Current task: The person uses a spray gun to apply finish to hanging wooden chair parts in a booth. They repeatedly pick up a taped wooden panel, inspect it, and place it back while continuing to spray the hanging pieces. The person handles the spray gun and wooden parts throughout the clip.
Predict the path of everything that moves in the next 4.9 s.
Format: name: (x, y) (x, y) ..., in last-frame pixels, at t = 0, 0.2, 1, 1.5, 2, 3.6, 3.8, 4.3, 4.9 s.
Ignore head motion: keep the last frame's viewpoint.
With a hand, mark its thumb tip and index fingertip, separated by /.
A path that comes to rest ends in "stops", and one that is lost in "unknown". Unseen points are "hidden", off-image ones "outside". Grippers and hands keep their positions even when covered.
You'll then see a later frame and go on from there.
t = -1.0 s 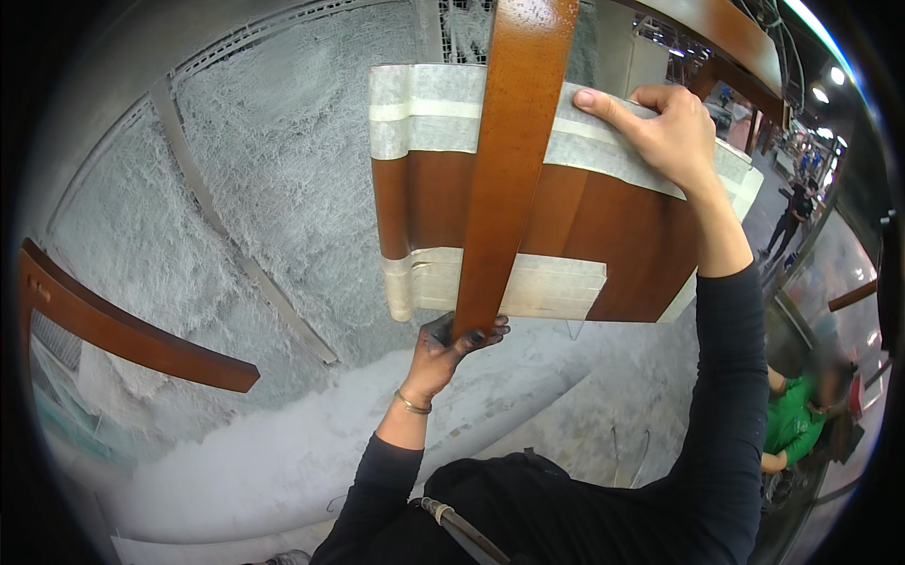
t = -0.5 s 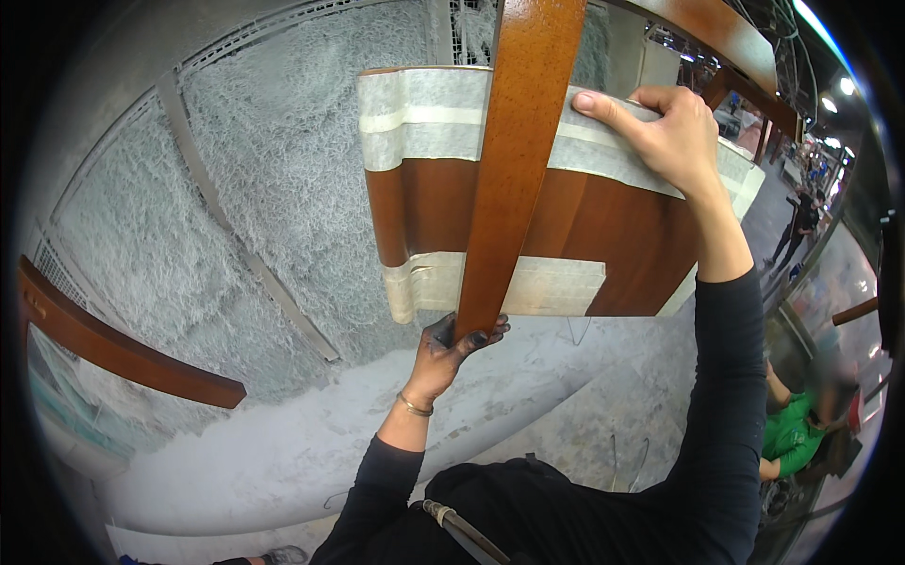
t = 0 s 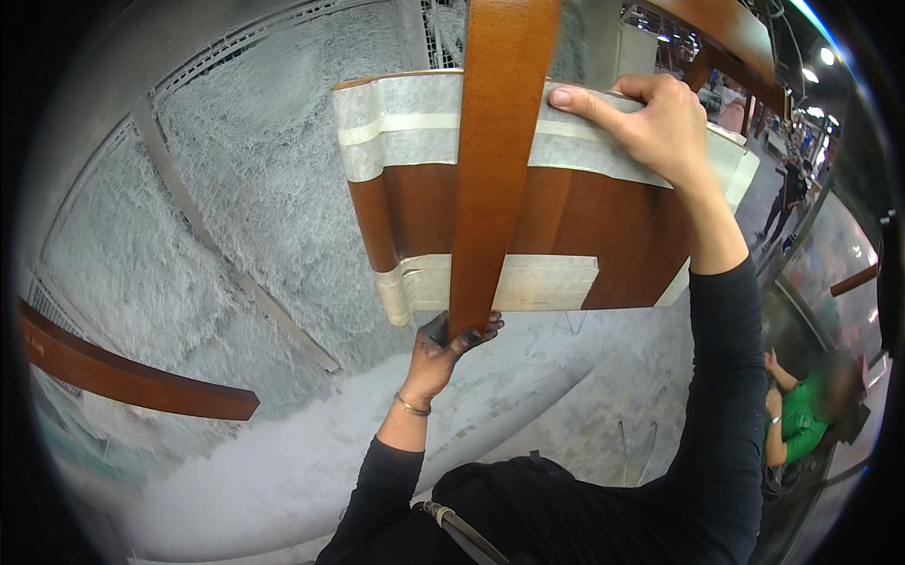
taped wooden panel: (544, 205) (554, 211) (669, 414) (700, 466) (717, 444) (745, 201) (746, 195) stops
brown wooden chair frame part: (495, 155) (471, 145) (603, 148) stops
brown wooden chair frame part: hidden hidden (671, 111) (671, 111) (671, 111) (688, 127) (704, 136) (705, 143) (712, 150)
left hand: (477, 331)/(483, 311) (459, 315)/(466, 297) (534, 372)/(549, 356) (638, 433)/(638, 416) (668, 425)/(663, 404) (649, 200)/(645, 184) (662, 219)/(656, 199) (674, 246)/(660, 219) (687, 250)/(669, 224)
right hand: (557, 110)/(618, 125) (558, 123)/(628, 143) (684, 374)/(721, 399) (739, 436)/(746, 465) (750, 428)/(758, 451) (771, 170)/(786, 194) (771, 164)/(787, 187) (779, 163)/(791, 182) (784, 163)/(798, 182)

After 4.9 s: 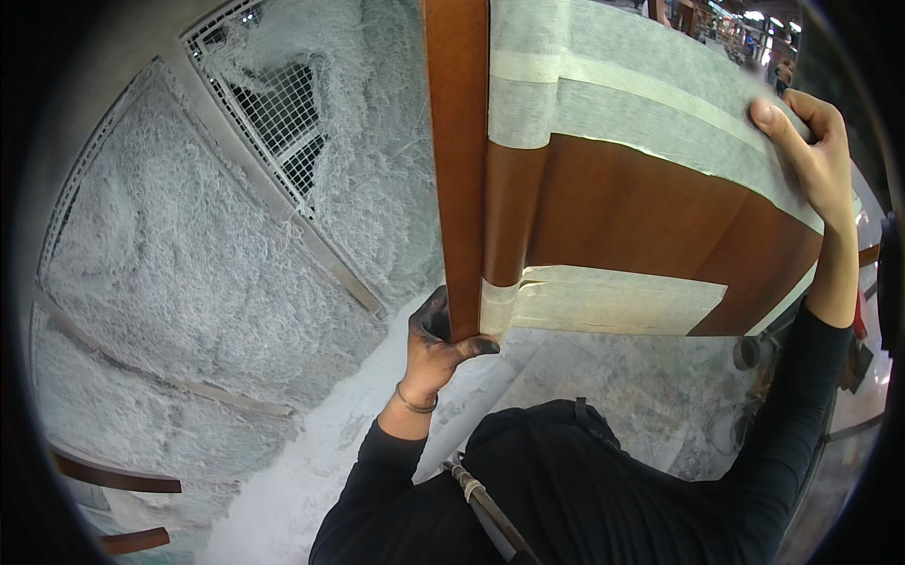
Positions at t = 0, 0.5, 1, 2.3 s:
taped wooden panel: (653, 191) (647, 183) hidden (619, 185)
brown wooden chair frame part: (461, 155) (441, 160) (434, 153) (381, 146)
left hand: (499, 350)/(475, 288) (490, 355)/(468, 293) (487, 351)/(465, 293) (465, 350)/(442, 294)

